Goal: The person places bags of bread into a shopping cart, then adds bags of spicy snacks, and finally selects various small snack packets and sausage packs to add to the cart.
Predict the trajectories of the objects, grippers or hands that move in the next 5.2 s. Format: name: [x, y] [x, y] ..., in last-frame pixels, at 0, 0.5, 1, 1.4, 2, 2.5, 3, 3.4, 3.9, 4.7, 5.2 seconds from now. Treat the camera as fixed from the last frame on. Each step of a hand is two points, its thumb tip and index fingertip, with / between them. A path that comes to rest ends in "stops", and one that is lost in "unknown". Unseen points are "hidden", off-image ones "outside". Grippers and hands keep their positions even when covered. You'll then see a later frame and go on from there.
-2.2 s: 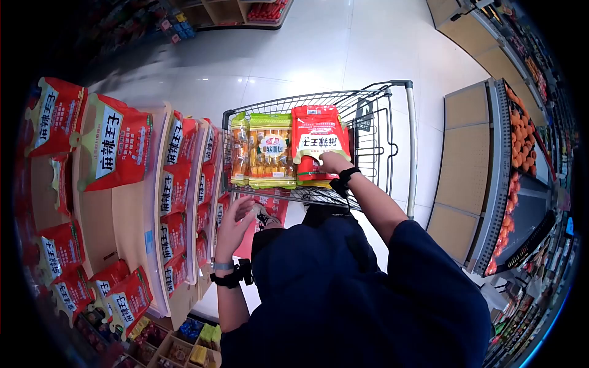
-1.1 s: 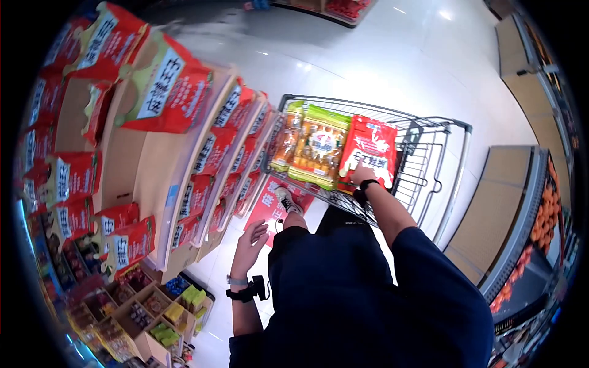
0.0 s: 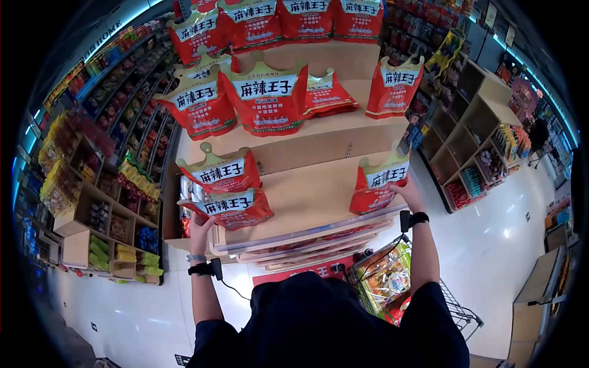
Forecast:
red crown-topped spicy snack bag: [380, 184] [366, 172] [445, 239] [416, 269] [401, 274] [389, 278] stops
red crown-topped spicy snack bag: [230, 209] [287, 179] [381, 202] [391, 215] [407, 270] [415, 275] [410, 272] [409, 269] [407, 268] stops
left hand: [213, 214]/[208, 205] [280, 193]/[276, 184] [382, 207]/[378, 200] [407, 227]/[401, 219] [418, 271]/[415, 263] [403, 274]/[402, 267] [367, 275]/[365, 270] [349, 264]/[347, 260] [351, 250]/[349, 246] [346, 264]/[344, 260] [357, 269]/[356, 265]
right hand: [392, 184]/[399, 166] [377, 188]/[378, 181] [451, 255]/[451, 253] [424, 285]/[422, 285] [450, 276]/[447, 269] [429, 296]/[426, 293] [418, 284]/[424, 273] [413, 287]/[416, 275] [415, 282]/[417, 285] [413, 279]/[415, 284] [412, 279]/[411, 284]

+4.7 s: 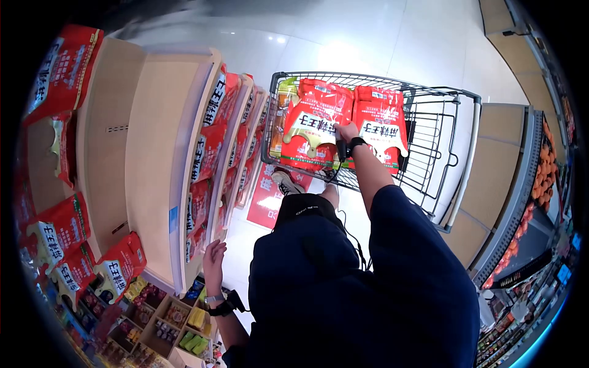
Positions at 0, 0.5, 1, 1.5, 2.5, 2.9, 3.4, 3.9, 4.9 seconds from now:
red crown-topped spicy snack bag: [121, 268] [121, 268] [121, 268] [121, 268] [121, 268] [121, 268] [122, 244] [181, 182] [381, 127]
left hand: [222, 246]/[219, 238] [234, 237]/[232, 228] [242, 244]/[238, 236] [260, 254]/[256, 246] [206, 273]/[203, 264] [121, 316]/[118, 319] [118, 280]/[118, 275] [137, 228]/[141, 216] [244, 227]/[239, 205]
right hand: [334, 122]/[343, 122] [331, 126]/[339, 128] [330, 128]/[343, 130] [339, 116]/[351, 118] [308, 154]/[315, 137] [263, 142]/[266, 123] [143, 221]/[136, 202] [191, 217]/[186, 185] [370, 158]/[385, 132]

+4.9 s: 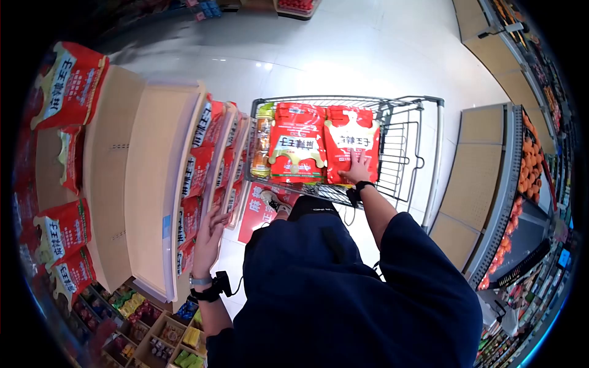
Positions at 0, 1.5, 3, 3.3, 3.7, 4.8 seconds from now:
red crown-topped spicy snack bag: [352, 144] [354, 149] [354, 149] [354, 149] [354, 149] [338, 159]
red crown-topped spicy snack bag: [63, 232] [65, 237] [281, 151] [281, 155] [277, 166] [234, 181]
left hand: [222, 222]/[220, 206] [73, 266]/[72, 263] [217, 217]/[216, 208] [189, 248]/[187, 240] [169, 265]/[168, 257] [139, 238]/[139, 229]
right hand: [339, 172]/[352, 147] [248, 167]/[254, 145] [285, 166]/[285, 141] [287, 178]/[285, 159] [291, 186]/[288, 169] [340, 178]/[338, 166]

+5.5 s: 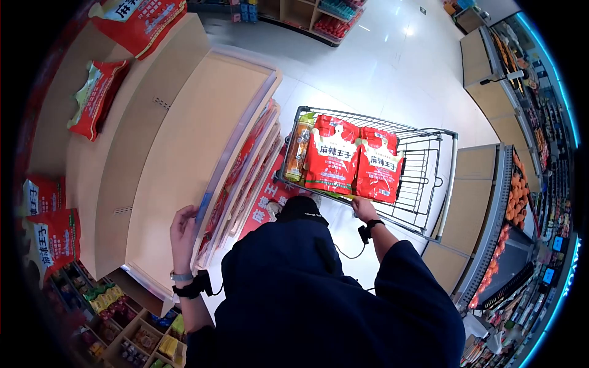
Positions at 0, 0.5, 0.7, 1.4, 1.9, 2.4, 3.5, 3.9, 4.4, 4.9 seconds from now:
wire shopping cart: [366, 167] [371, 160] [374, 157] [390, 120] [401, 101] [404, 79] [404, 58] [413, 43] [425, 36] [429, 29]
left hand: [193, 217]/[193, 204] [198, 220]/[197, 208] [197, 220]/[195, 212] [206, 207]/[189, 203] [292, 142]/[267, 132] [313, 37]/[298, 22] outside outside outside outside
right hand: [352, 200]/[355, 199] [352, 194]/[355, 194] [352, 189]/[355, 189] [381, 142]/[382, 134] [411, 123]/[410, 127] [416, 91]/[418, 96] [417, 63]/[419, 66] [425, 44]/[428, 50] [437, 33]/[440, 42] [439, 23]/[442, 31]

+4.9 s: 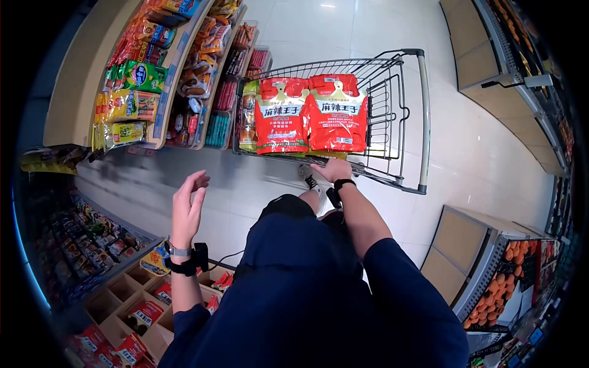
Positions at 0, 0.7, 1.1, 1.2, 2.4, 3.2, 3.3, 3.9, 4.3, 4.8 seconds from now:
wire shopping cart: [331, 118] [330, 74] [330, 46] stops
bunch of small yellow snack packets: [124, 133] [124, 133] [124, 133] [124, 133] [125, 147] [112, 157] [105, 162] [150, 67] [189, 22] outside
bunch of small yellow snack packets: [106, 136] [106, 136] [106, 136] [106, 136] [106, 148] [95, 167] [87, 172] [132, 77] [155, 36] outside
left hand: [201, 187]/[203, 173] [198, 146]/[208, 130] [214, 114]/[213, 108] [222, 117]/[220, 112] [120, 142]/[115, 148] [109, 156]/[102, 166] [99, 165]/[94, 170] [127, 86]/[133, 81] [163, 37]/[164, 38] outside
right hand: [312, 164]/[332, 165] [309, 102]/[325, 104] [318, 80]/[322, 80] [319, 78]/[322, 77] [165, 77]/[171, 79] [150, 92]/[154, 93] [146, 93]/[147, 94] [144, 62]/[146, 71] [187, 12]/[183, 23] outside

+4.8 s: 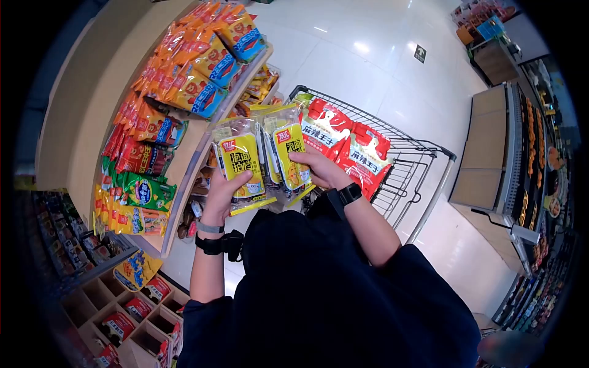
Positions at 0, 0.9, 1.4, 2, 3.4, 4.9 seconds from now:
bunch of small yellow snack packets: [288, 150] [392, 182] [358, 164] [356, 167] [348, 169] [244, 242]
bunch of small yellow snack packets: [239, 164] [334, 145] [343, 149] [335, 150] [335, 152] [233, 232]
left hand: [249, 170]/[244, 153] [327, 150]/[320, 135] [343, 161]/[342, 159] [335, 158]/[328, 150] [332, 165]/[330, 151] [122, 239]/[120, 240]
right hand: [289, 151]/[278, 140] [396, 185]/[389, 182] [353, 159]/[349, 157] [353, 165]/[354, 164] [358, 176]/[365, 180] [172, 211]/[173, 205]

